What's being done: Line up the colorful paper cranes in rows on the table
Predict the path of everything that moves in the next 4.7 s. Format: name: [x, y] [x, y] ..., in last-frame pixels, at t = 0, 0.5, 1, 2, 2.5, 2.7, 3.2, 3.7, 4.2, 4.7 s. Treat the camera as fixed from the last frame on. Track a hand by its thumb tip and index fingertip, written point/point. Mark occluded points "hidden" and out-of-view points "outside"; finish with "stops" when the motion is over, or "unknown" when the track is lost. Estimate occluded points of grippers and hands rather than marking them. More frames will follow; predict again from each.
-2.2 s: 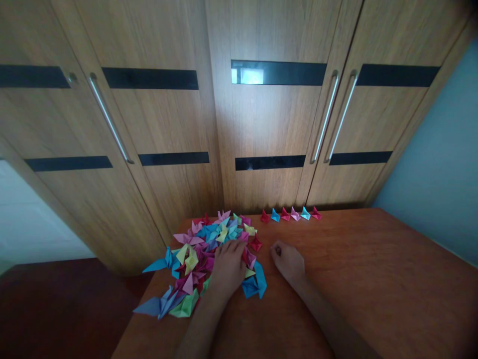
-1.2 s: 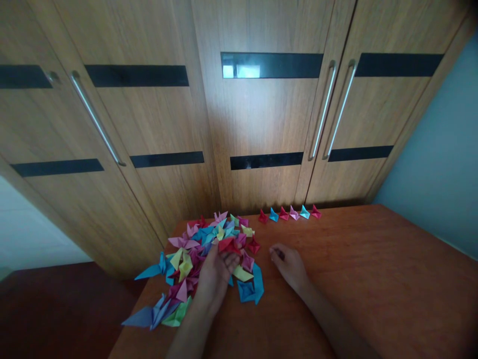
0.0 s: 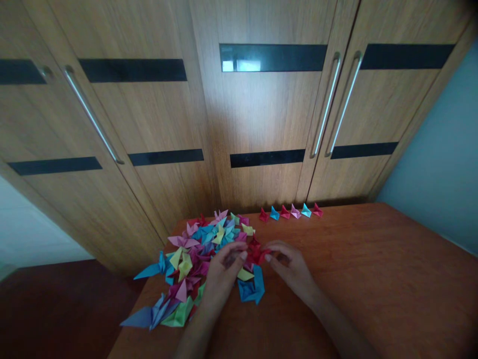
red paper crane: [256, 255] [262, 254] [270, 248] [329, 211] stops
left hand: [247, 254]/[246, 247] [256, 263]/[255, 257] [253, 260]/[254, 257] [256, 263]/[260, 262] [256, 263]/[260, 261] [256, 263]/[260, 261] [244, 262]/[251, 258] [226, 252]/[219, 241] [223, 258]/[223, 248] [222, 257]/[222, 257]
right hand: [267, 256]/[264, 255] [272, 251]/[268, 249] [283, 248]/[280, 249] [331, 216]/[337, 217] [330, 216]/[335, 217] [331, 216]/[337, 218] [305, 232]/[305, 236] [287, 241]/[288, 249] stops

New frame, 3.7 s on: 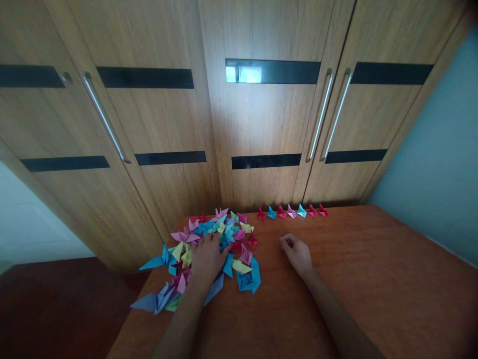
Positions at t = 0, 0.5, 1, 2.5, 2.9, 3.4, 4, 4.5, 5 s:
blue paper crane: hidden hidden hidden [258, 245] [259, 242] [296, 218] [334, 212] [332, 209] [332, 209]
left hand: [225, 246]/[220, 236] [223, 252]/[223, 243] [222, 251]/[222, 250] [251, 255]/[256, 254] [250, 252]/[253, 251] [252, 255]/[256, 254] [254, 260]/[261, 258] stops
right hand: [283, 238]/[283, 245] [282, 239]/[282, 245] [282, 239]/[283, 246] [263, 256]/[261, 257] [266, 253]/[263, 252] [304, 227]/[304, 227] [338, 218]/[344, 219] stops

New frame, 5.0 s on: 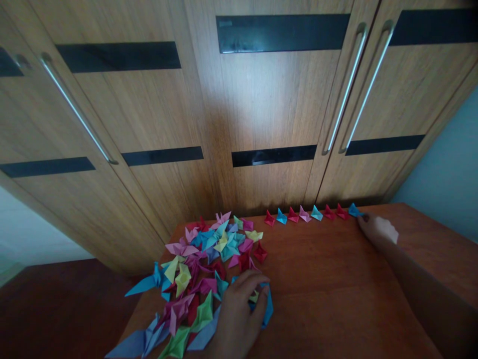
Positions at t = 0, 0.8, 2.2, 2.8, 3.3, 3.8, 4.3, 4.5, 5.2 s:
blue paper crane: hidden hidden [235, 267] [262, 283] [269, 286] [269, 284] [334, 224] [380, 212] [369, 210]
left hand: [264, 288]/[273, 284] [263, 289]/[274, 285] [242, 273]/[235, 248] [263, 283]/[252, 263] [261, 280]/[261, 277] [261, 279]/[260, 274] [261, 281]/[260, 271] [263, 282]/[263, 274] [264, 281]/[263, 278]
right hand: [357, 218]/[362, 219] [358, 218]/[363, 219] [299, 253]/[297, 256] [272, 293]/[267, 286] [279, 280]/[274, 281] [278, 281]/[275, 284] [343, 233]/[341, 234] [384, 218]/[384, 222] unknown

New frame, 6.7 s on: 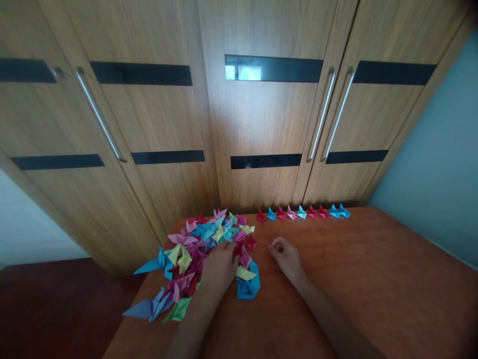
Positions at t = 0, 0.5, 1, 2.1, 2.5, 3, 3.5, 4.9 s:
red paper crane: hidden hidden [255, 244] [259, 254] [304, 229] [343, 224] [350, 223] [345, 217]
left hand: [236, 256]/[237, 249] [232, 250]/[235, 249] [244, 250]/[248, 246] [251, 256]/[252, 255] [255, 259]/[257, 258] [260, 265]/[263, 265] [262, 267]/[265, 268] [245, 261]/[250, 255]
right hand: [272, 246]/[274, 249] [265, 252]/[267, 255] [271, 249]/[266, 246] [269, 255]/[267, 255] [313, 235]/[311, 235] [354, 232]/[354, 232] [355, 228]/[360, 229] [352, 223]/[362, 226]

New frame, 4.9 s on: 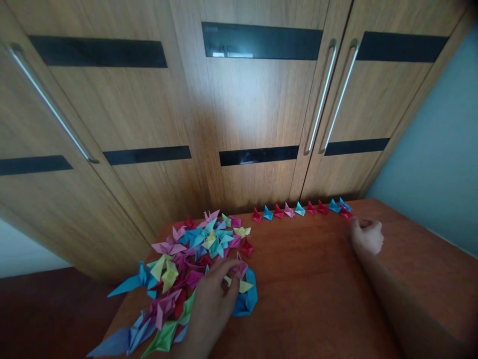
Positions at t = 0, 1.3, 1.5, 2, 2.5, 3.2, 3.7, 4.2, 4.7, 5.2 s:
pink paper crane: [240, 265] [240, 265] [240, 265] [240, 265] [255, 271] [335, 211] [336, 214] stops
left hand: [238, 274]/[243, 266] [234, 267]/[240, 258] [231, 266]/[238, 258] [237, 268]/[241, 263] [244, 274]/[251, 273] [248, 278]/[255, 269] [247, 277]/[254, 269] [246, 278]/[254, 271] [207, 261]/[211, 247] [165, 287]/[165, 272]
right hand: [352, 218]/[362, 221] [276, 247]/[274, 252] [276, 248]/[274, 252] [277, 252]/[274, 255] [260, 271]/[257, 270] [340, 219]/[340, 217] [340, 219]/[343, 219] [336, 218]/[341, 219] [330, 229]/[336, 229] [312, 238]/[311, 235]

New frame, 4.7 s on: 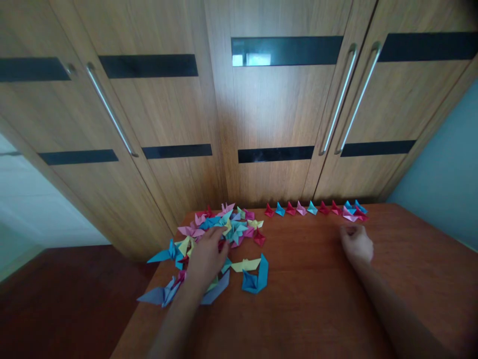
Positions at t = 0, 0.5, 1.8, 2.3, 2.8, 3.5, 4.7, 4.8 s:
yellow paper crane: hidden hidden [246, 236] [277, 259] [278, 258] [336, 224] [335, 214] [335, 214]
left hand: [226, 241]/[230, 231] [192, 258]/[190, 248] [241, 244]/[246, 228] [270, 264]/[276, 249] [269, 256]/[272, 259] [261, 265]/[270, 260] stops
right hand: [342, 228]/[349, 228] [323, 234]/[322, 232] [322, 235]/[319, 233] [284, 259]/[281, 259] [284, 258]/[282, 262] [342, 228]/[345, 231] [338, 220]/[343, 222] [338, 220]/[343, 222]

